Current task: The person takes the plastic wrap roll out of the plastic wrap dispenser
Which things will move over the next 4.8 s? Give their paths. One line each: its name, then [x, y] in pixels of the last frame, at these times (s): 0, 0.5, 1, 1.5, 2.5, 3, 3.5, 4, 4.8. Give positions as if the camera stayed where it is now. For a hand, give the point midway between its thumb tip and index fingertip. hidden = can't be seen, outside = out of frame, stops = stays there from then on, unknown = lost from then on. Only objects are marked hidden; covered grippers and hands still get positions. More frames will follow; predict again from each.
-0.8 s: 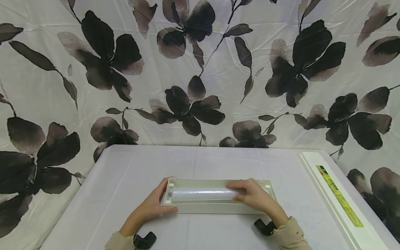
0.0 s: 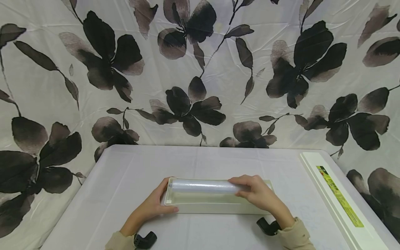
clear plastic wrap roll: [220, 187] [223, 184] [227, 178] [231, 174] [245, 169] [252, 169] [259, 167] [265, 168] [278, 173]
right hand: [225, 187] [230, 184] [234, 181] [237, 178] [251, 176] [257, 176] [262, 176] [267, 177] [278, 180]

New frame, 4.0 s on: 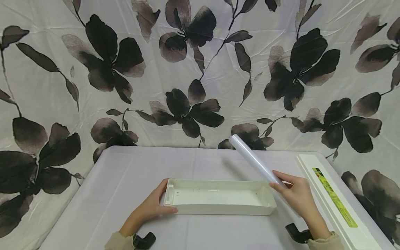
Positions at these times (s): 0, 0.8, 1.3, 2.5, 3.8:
clear plastic wrap roll: [263, 169] [275, 173] [282, 178] [295, 188] [298, 192]
right hand: [265, 177] [276, 180] [281, 184] [292, 192] [296, 197]

